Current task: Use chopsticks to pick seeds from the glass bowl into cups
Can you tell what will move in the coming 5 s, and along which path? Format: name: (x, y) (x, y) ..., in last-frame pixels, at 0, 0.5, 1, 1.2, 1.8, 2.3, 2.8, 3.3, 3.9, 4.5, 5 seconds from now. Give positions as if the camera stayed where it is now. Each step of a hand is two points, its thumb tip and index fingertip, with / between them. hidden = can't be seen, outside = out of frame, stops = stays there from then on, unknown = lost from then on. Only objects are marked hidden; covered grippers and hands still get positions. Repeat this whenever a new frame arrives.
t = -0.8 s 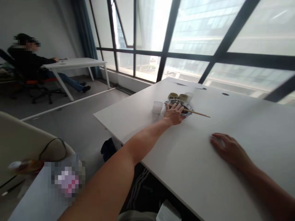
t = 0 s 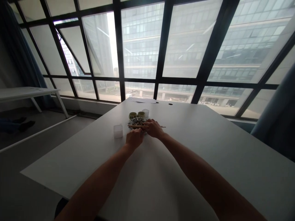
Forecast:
glass bowl of seeds: (138, 125) (149, 129) (170, 131) (173, 131) (174, 132) (173, 132) (173, 132) (174, 132) (177, 136) stops
pair of wooden chopsticks: (147, 126) (166, 124) (189, 130) (195, 132) (195, 135) (194, 136) (195, 135) (196, 135) (198, 133) (182, 132) (178, 135)
left hand: (142, 133)/(142, 132) (147, 137)/(148, 135) (163, 142)/(165, 135) (164, 142)/(167, 134) (162, 143)/(162, 131) (160, 141)/(160, 129) (160, 142)/(161, 131) (161, 143)/(163, 132) (163, 144)/(167, 139) (160, 135)/(162, 133) (127, 132)/(123, 122)
right hand: (143, 127)/(143, 125) (158, 125)/(157, 126) (179, 126)/(182, 126) (184, 129)/(185, 130) (190, 133)/(188, 136) (189, 132)/(188, 135) (189, 132)/(189, 135) (191, 133)/(190, 134) (193, 131)/(193, 135) (176, 133)/(173, 130) (179, 130)/(177, 130)

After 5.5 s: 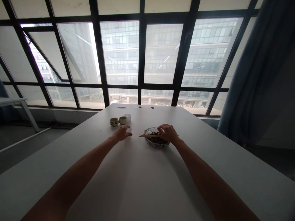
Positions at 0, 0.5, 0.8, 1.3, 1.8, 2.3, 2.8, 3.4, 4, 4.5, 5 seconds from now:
translucent plastic cup: (128, 131) (138, 126) (148, 125) stops
translucent plastic cup: (128, 118) (128, 118) (128, 118) (128, 118) (128, 118) (128, 118) (128, 118) (128, 118) (128, 117) (127, 117) (125, 127)
green ceramic teacup: (114, 122) (114, 122) (114, 122) (115, 121) (132, 131) (141, 130) stops
green ceramic teacup: (123, 120) (123, 120) (123, 120) (123, 120) (123, 120) (123, 120) (126, 121) (132, 128) (140, 126) stops
left hand: (132, 134)/(131, 127) (141, 130)/(139, 122) (129, 121)/(128, 117) (116, 125)/(116, 124) (128, 133)/(129, 133) (125, 121)/(126, 118) (126, 122)/(126, 122) (130, 124)/(130, 128) (132, 118)/(133, 118) (127, 119)/(127, 117) (125, 127)/(124, 130)
right hand: (158, 128)/(158, 129) (167, 124)/(166, 126) (181, 124)/(177, 124) (182, 129)/(179, 130) (182, 129)/(179, 130) (181, 130)/(179, 131) (180, 130)/(178, 131) stops

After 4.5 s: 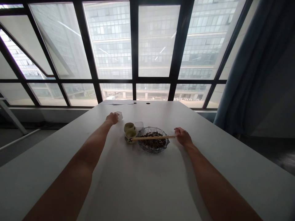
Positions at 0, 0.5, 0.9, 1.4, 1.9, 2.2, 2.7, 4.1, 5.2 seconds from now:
pair of wooden chopsticks: (153, 138) (153, 138) (153, 138) (153, 138) (152, 137) (154, 137) (169, 128) (158, 125) (152, 127)
translucent plastic cup: (118, 116) (116, 129) (123, 131) (125, 128) (125, 128) (125, 128) (123, 127) hidden (129, 131)
green ceramic teacup: (130, 138) (130, 138) (130, 138) (130, 138) (130, 138) (130, 138) (130, 138) (130, 138) (135, 131)
green ceramic teacup: (130, 129) (130, 129) (130, 129) (130, 129) (130, 129) (130, 129) (130, 129) (130, 125) (126, 124)
left hand: (118, 118)/(119, 116) (115, 129)/(115, 132) (123, 132)/(123, 135) (126, 135)/(128, 130) (129, 135)/(126, 129) (128, 135)/(126, 128) (129, 137)/(129, 131) (134, 134)/(135, 135) (125, 125)/(125, 126)
right hand: (176, 130)/(174, 130) (176, 129)/(173, 130) (176, 129)/(173, 131) (175, 123)/(172, 122) (148, 139)/(146, 138) (149, 139)/(147, 140) (159, 126)/(160, 127) (150, 127)/(150, 128) (148, 130)/(144, 131)

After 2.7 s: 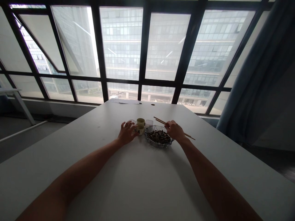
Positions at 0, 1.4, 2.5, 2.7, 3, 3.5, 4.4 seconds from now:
pair of wooden chopsticks: (174, 128) (164, 124) (158, 126) (158, 126) (160, 126) stops
translucent plastic cup: (132, 123) hidden (138, 128) (138, 128) (138, 128) (140, 127) (142, 127)
green ceramic teacup: (140, 131) (140, 131) (148, 126) (148, 127) (150, 127) (151, 127) (153, 127)
green ceramic teacup: (141, 123) (141, 121) (135, 121) (128, 122) (130, 126) (131, 127) hidden
left hand: (137, 132)/(137, 127) (143, 130)/(143, 131) (133, 122)/(133, 122) (126, 123)/(126, 124) (128, 127)/(128, 128) (136, 129)/(138, 124) (139, 130)/(140, 127)
right hand: (166, 125)/(166, 126) (157, 125)/(156, 126) (154, 128)/(151, 129) (154, 128)/(151, 129) (156, 130)/(153, 130) (157, 131)/(155, 129) (157, 128)/(155, 130)

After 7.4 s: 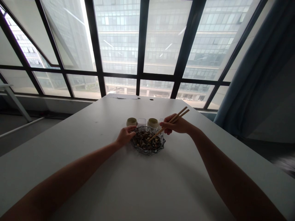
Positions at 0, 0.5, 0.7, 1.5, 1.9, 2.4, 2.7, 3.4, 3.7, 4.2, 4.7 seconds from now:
pair of wooden chopsticks: (168, 124) (168, 125) (168, 125) (172, 122) (174, 121) (173, 121) (173, 122) (174, 118) (174, 119) (172, 121) (170, 123)
left hand: (136, 133)/(137, 127) (132, 123)/(132, 120) (136, 127)/(131, 115) (133, 128)/(130, 118) stops
right hand: (159, 125)/(163, 130) (158, 126)/(162, 132) (157, 127)/(161, 132) (166, 118)/(166, 125) (168, 116)/(167, 123) (168, 117)/(167, 124) (168, 117)/(167, 123) (169, 114)/(171, 117) (169, 114)/(171, 118) (166, 116)/(165, 122) (163, 119)/(164, 126)

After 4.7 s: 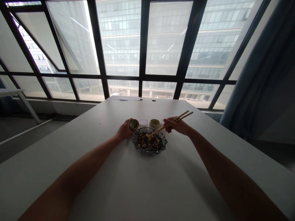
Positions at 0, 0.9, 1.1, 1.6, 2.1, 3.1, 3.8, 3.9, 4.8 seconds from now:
pair of wooden chopsticks: (171, 123) (158, 116) (168, 117) (166, 123) (167, 120) (168, 120) (168, 120) (168, 120) (170, 117)
right hand: (164, 120)/(165, 127) (150, 112)/(151, 119) (158, 114)/(159, 122) (156, 125)/(160, 130) (157, 120)/(161, 127) (158, 122)/(163, 126) (158, 122)/(163, 125) (158, 121)/(163, 126) (162, 115)/(164, 121)

